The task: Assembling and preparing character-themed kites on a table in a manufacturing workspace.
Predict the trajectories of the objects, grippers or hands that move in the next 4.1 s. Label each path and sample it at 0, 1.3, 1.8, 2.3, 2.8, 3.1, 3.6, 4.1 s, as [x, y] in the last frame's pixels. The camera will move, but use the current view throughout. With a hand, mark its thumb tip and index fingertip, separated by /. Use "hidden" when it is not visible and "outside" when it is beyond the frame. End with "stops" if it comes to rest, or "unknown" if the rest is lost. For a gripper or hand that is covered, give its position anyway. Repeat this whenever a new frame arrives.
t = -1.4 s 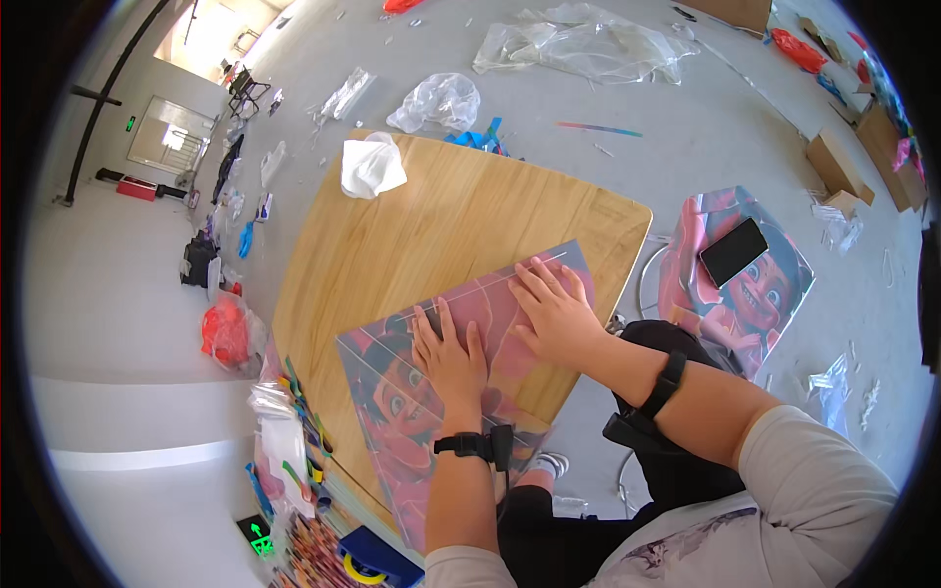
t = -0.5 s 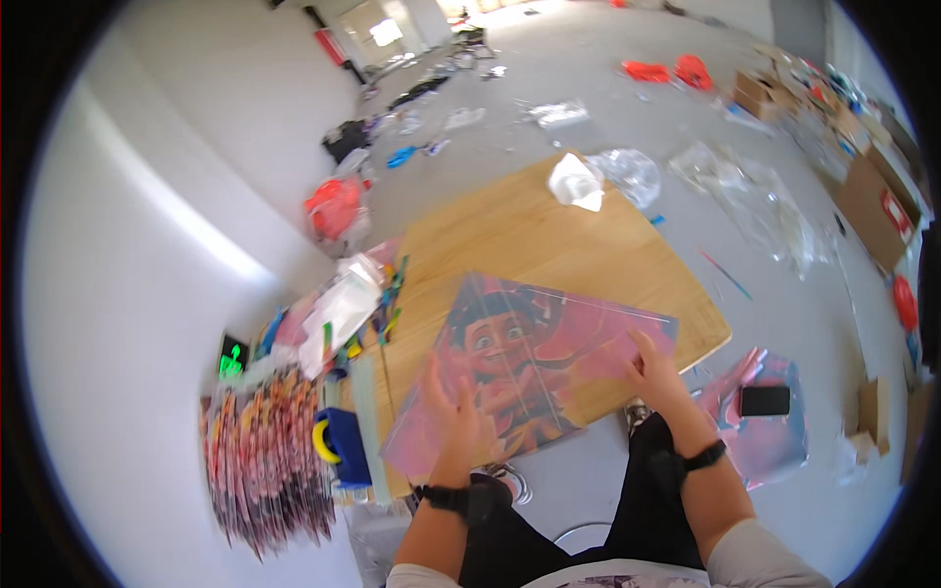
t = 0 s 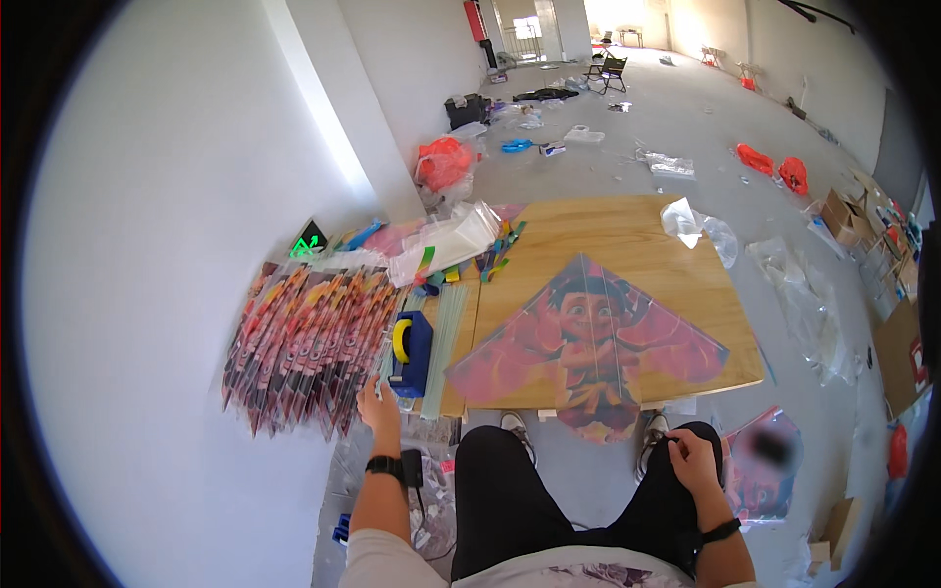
long strip of clear tape: hidden [398, 437] [394, 470] [391, 473] [395, 473] [412, 468] [474, 409] [684, 513]
left hand: [383, 384]/[375, 376] [382, 478]/[394, 478] [389, 540]/[389, 549] [382, 540]/[389, 551] [394, 546]/[401, 552] [409, 543]/[412, 548] [457, 489]/[459, 477] [586, 466]/[591, 444]
right hand: [671, 445]/[670, 435] [658, 436]/[659, 438] [565, 438]/[574, 436] [403, 377]/[404, 391] [397, 384]/[403, 391] [428, 385]/[436, 388] [546, 281]/[519, 280] [807, 458]/[773, 437]

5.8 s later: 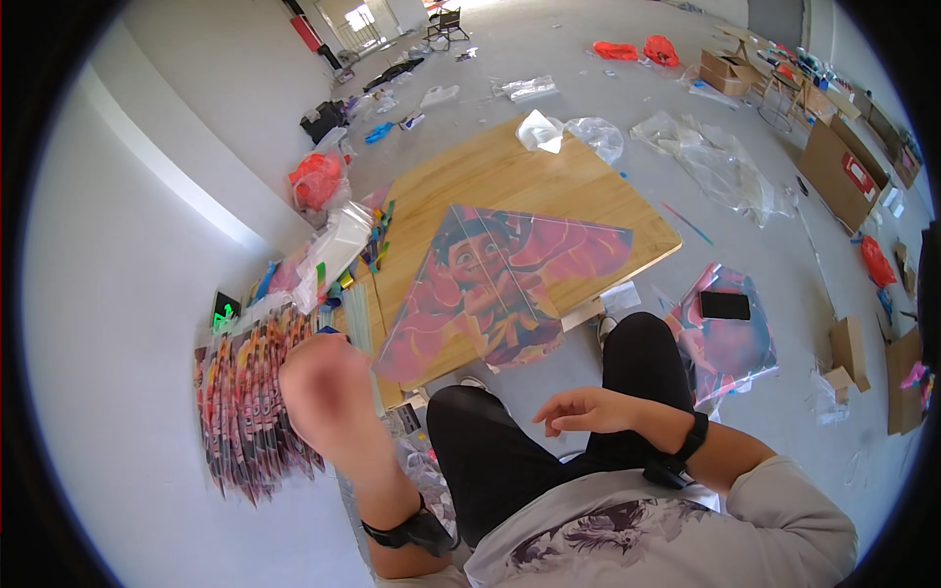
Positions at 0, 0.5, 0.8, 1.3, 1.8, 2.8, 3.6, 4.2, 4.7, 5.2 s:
long strip of clear tape: [456, 394] [467, 377] [486, 327] [548, 255] [559, 223] [555, 230] stops
left hand: [355, 352]/[332, 348] [314, 334]/[303, 331] [344, 274]/[320, 260] [436, 213]/[432, 214] [461, 208]/[458, 210] [476, 215]/[464, 212] stops
right hand: [553, 428]/[537, 424] [576, 403]/[573, 397] [608, 373]/[603, 362] [659, 306]/[660, 304] [644, 255]/[645, 250] [630, 240]/[632, 229] [634, 238]/[637, 229] stops

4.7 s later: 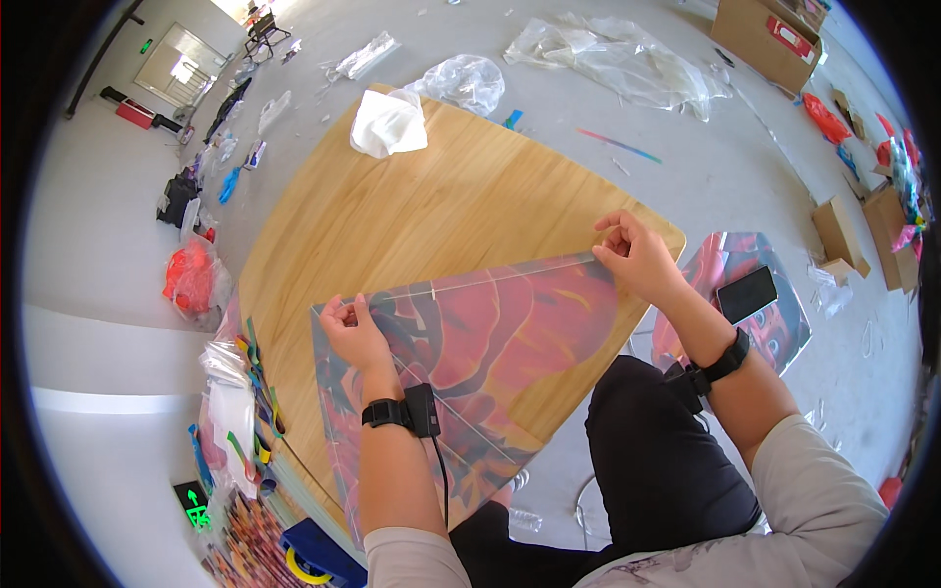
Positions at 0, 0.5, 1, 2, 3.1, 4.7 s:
left hand: [358, 298]/[339, 298] [361, 297]/[342, 297] [362, 297]/[344, 297] [361, 297]/[345, 296] [361, 300]/[347, 296] [405, 323]/[389, 296]
right hand: [598, 250]/[602, 230] [599, 254]/[606, 238] [597, 257]/[605, 240] [594, 258]/[605, 250] [597, 257]/[605, 251] [464, 300]/[436, 289]

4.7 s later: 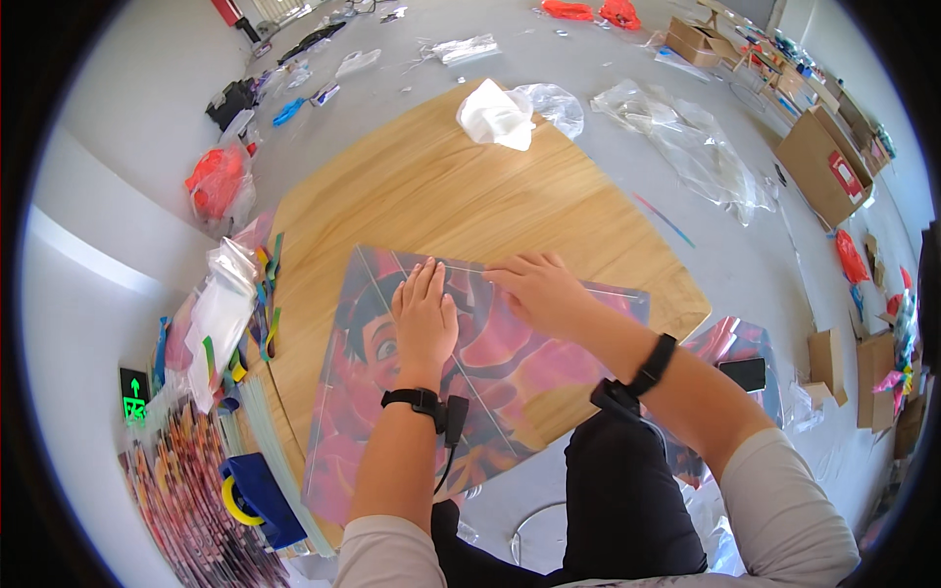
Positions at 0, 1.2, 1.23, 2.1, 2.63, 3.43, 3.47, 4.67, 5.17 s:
left hand: [442, 298]/[435, 268] [450, 299]/[446, 262] [450, 299]/[445, 262] [446, 300]/[443, 263] [445, 300]/[441, 265] [438, 303]/[435, 268] [438, 303]/[436, 267] [606, 298]/[608, 292] [605, 296]/[606, 291]
right hand: [511, 295]/[490, 277] [544, 294]/[509, 273] [547, 294]/[512, 273] [575, 308]/[545, 288] [632, 317]/[607, 301] [659, 328]/[635, 309] [659, 327]/[637, 307] [628, 300]/[630, 302] [629, 300]/[631, 302]

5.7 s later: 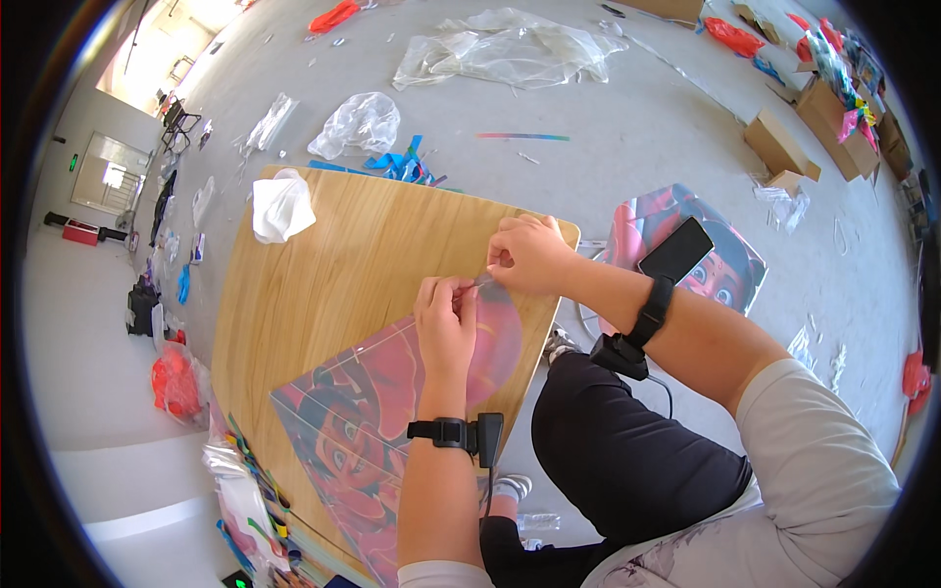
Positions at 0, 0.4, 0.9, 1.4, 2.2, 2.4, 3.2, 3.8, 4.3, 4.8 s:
pink cartoon character kite: [387, 420] [387, 420] [387, 420] [387, 420] [387, 420] [387, 420] [387, 420] [387, 420] [387, 420] [389, 445]
left hand: [471, 291]/[467, 287] [483, 294]/[470, 288] [481, 292]/[469, 288] [478, 292]/[468, 290] [473, 289]/[468, 290] [473, 289]/[468, 290] [471, 285]/[464, 279] [463, 288]/[461, 283] [467, 294]/[473, 281] [519, 313]/[502, 280]
right hand: [497, 274]/[502, 270] [498, 274]/[503, 270] [499, 275]/[503, 271] [496, 275]/[501, 271] [496, 275]/[503, 271] [497, 274]/[506, 270] [494, 281]/[505, 275] [497, 310]/[480, 281] [523, 299]/[503, 263] [601, 454]/[592, 455]

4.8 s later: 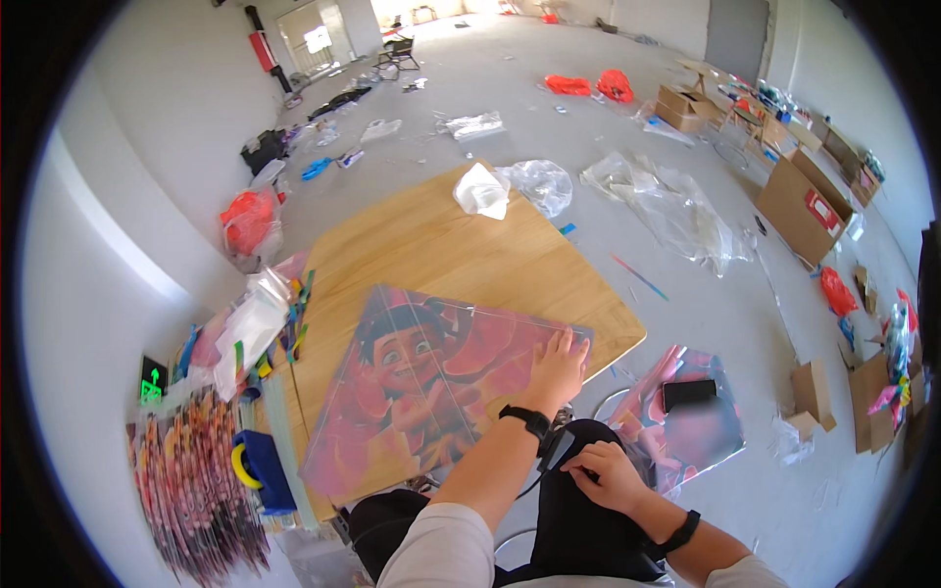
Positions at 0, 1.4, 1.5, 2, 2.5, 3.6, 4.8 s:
short piece of clear tape: hidden hidden hidden [273, 497] [282, 485] [469, 508] [505, 464]
left hand: [579, 364]/[583, 338] [267, 468]/[281, 474] [262, 468]/[278, 475] [271, 500]/[281, 505] [287, 496]/[292, 496] [482, 529]/[466, 498] [501, 472]/[491, 467]
right hand: [575, 473]/[570, 469] [592, 443]/[598, 444] [590, 443]/[597, 444] [584, 443]/[592, 445] [582, 449]/[590, 450] [483, 524]/[475, 496] [510, 458]/[509, 448]

